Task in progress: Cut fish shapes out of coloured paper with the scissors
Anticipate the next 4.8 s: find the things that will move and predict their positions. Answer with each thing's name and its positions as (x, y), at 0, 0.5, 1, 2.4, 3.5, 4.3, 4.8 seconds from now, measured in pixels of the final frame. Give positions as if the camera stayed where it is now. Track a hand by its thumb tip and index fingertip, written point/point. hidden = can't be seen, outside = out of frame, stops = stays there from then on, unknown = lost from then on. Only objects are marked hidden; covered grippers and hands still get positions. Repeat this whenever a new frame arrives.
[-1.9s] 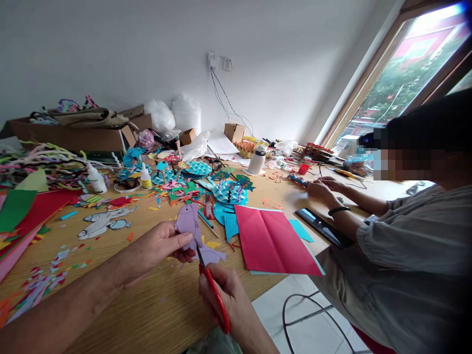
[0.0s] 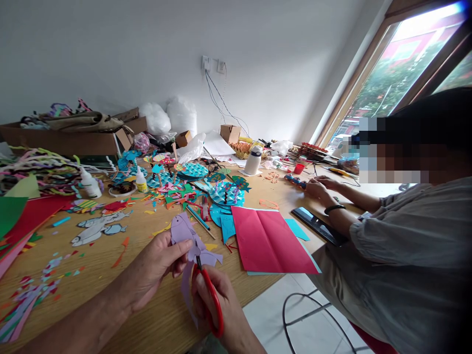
red-handled scissors: (206, 285) (207, 287) (208, 289) (205, 290) (204, 291) (199, 289) (198, 292)
purple paper fish: (184, 235) (184, 236) (184, 238) (184, 242) (178, 250) (187, 252) (189, 255)
left hand: (197, 240)/(189, 252) (196, 242)/(186, 255) (195, 243)/(187, 256) (192, 243)/(185, 256) (184, 246)/(185, 242) (188, 242)/(180, 244) (192, 251)/(184, 253)
right hand: (197, 272)/(194, 296) (198, 271)/(200, 296) (195, 274)/(201, 300) (193, 279)/(201, 301) (193, 281)/(201, 303) (197, 270)/(182, 294) (192, 270)/(178, 294)

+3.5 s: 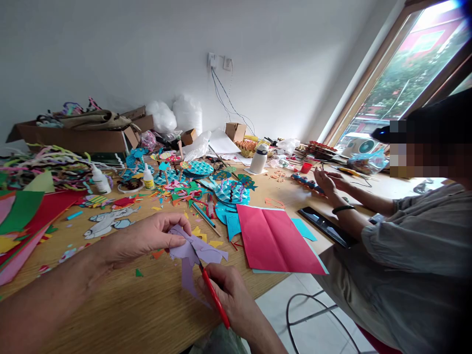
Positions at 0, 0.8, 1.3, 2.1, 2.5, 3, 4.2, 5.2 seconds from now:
purple paper fish: (186, 246) (194, 247) (196, 251) (193, 255) (194, 256) (193, 257) (192, 261) (188, 265)
left hand: (192, 242)/(192, 238) (195, 238)/(187, 239) (199, 246)/(192, 249) (199, 241)/(190, 254) (198, 242)/(190, 255) (200, 241)/(191, 255) (198, 245)/(191, 257) (194, 250)/(189, 259)
right hand: (200, 277)/(208, 298) (205, 266)/(189, 288) (199, 265)/(185, 288) (197, 269)/(185, 290) (199, 270)/(185, 293) (202, 271)/(188, 294) (201, 275)/(195, 305) (201, 279)/(201, 302)

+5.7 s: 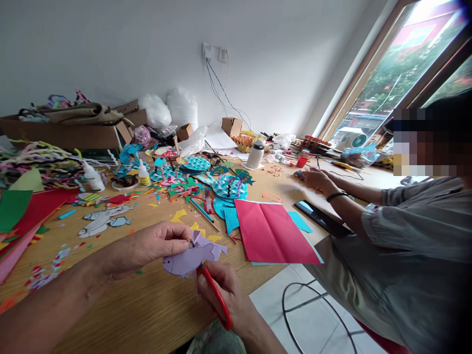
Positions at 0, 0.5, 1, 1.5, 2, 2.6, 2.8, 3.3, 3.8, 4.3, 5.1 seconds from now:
red-handled scissors: (211, 285) (224, 245) (207, 219) (180, 206) (174, 201) (169, 214) (174, 211) (170, 213) (172, 209) (166, 220) (170, 218)
purple paper fish: (187, 260) (175, 248) (174, 222) (148, 209) (151, 206) (148, 220) (147, 222) (150, 222) (146, 211) (133, 187) (142, 186)
left hand: (195, 244)/(188, 252) (183, 234)/(173, 243) (165, 200)/(178, 200) (157, 209)/(159, 209) (120, 201)/(138, 210) (154, 220)/(152, 228) (151, 220)/(151, 228) (155, 221)/(155, 228) (155, 209)/(158, 208) (143, 184)/(144, 183) (151, 184)/(152, 183)
right hand: (195, 273)/(206, 295) (218, 235)/(214, 255) (185, 227)/(196, 223) (157, 214)/(172, 208) (156, 208)/(167, 204) (149, 219)/(162, 218) (156, 217)/(167, 215) (150, 222)/(163, 216) (151, 216)/(164, 212) (156, 217)/(165, 226) (159, 215)/(164, 225)

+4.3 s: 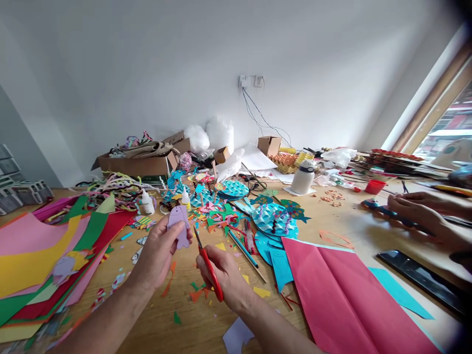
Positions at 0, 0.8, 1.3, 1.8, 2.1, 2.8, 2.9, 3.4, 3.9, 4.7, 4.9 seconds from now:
red-handled scissors: (207, 264) (211, 262) (222, 243) (225, 242) (226, 240) (211, 260) stops
purple paper fish: (179, 224) (187, 225) (194, 233) (197, 236) (201, 241) (183, 226) stops
left hand: (188, 223)/(189, 220) (196, 222)/(195, 220) (202, 231)/(202, 225) (205, 235)/(206, 229) (209, 239)/(210, 230) (194, 223)/(194, 222) stops
right hand: (198, 259)/(206, 271) (201, 256)/(205, 269) (201, 249)/(214, 243) (204, 246)/(215, 242) (206, 245)/(216, 240) (195, 255)/(207, 269) (197, 255)/(207, 269) (197, 255)/(205, 273) (198, 255)/(204, 271) (200, 256)/(203, 270) (200, 258)/(203, 272)

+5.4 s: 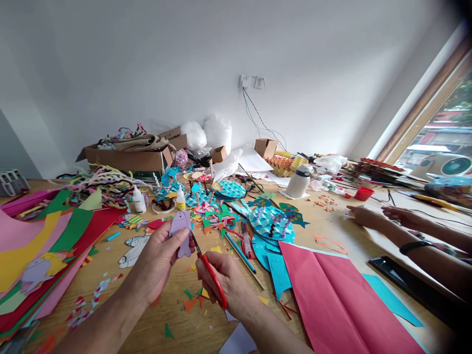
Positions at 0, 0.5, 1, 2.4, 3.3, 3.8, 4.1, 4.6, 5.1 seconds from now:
purple paper fish: (181, 232) (181, 232) (182, 234) (181, 237) (188, 240) (189, 242) stops
left hand: (194, 229)/(193, 227) (192, 230)/(192, 229) (194, 231)/(195, 231) (188, 229)/(190, 230) (192, 233)/(189, 235) (194, 234)/(192, 237) (194, 235)/(192, 237) (194, 235)/(191, 237) (195, 235)/(195, 236)

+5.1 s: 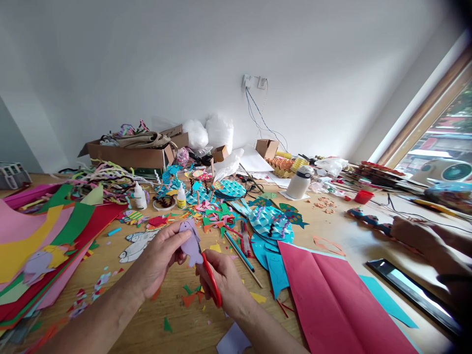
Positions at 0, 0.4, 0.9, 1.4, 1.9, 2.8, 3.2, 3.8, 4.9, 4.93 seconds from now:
purple paper fish: (190, 241) (190, 241) (190, 243) (190, 245) (189, 246) (189, 250) (187, 252) (185, 255) (174, 263) (174, 263)
left hand: (196, 232)/(196, 233) (196, 232)/(196, 232) (195, 232)/(195, 235) (196, 235)/(197, 237) (195, 232)/(194, 236) (197, 234)/(195, 239) (197, 235)/(195, 242) (193, 234)/(193, 239) (190, 239)/(188, 242) (189, 239)/(188, 243)
right hand: (192, 256)/(202, 275) (190, 258)/(204, 276) (193, 258)/(203, 276) (196, 258)/(204, 276) (196, 258)/(205, 277) (194, 257)/(204, 276) (193, 257)/(203, 276) (192, 259)/(206, 277) (193, 266)/(204, 281) (193, 266)/(205, 281)

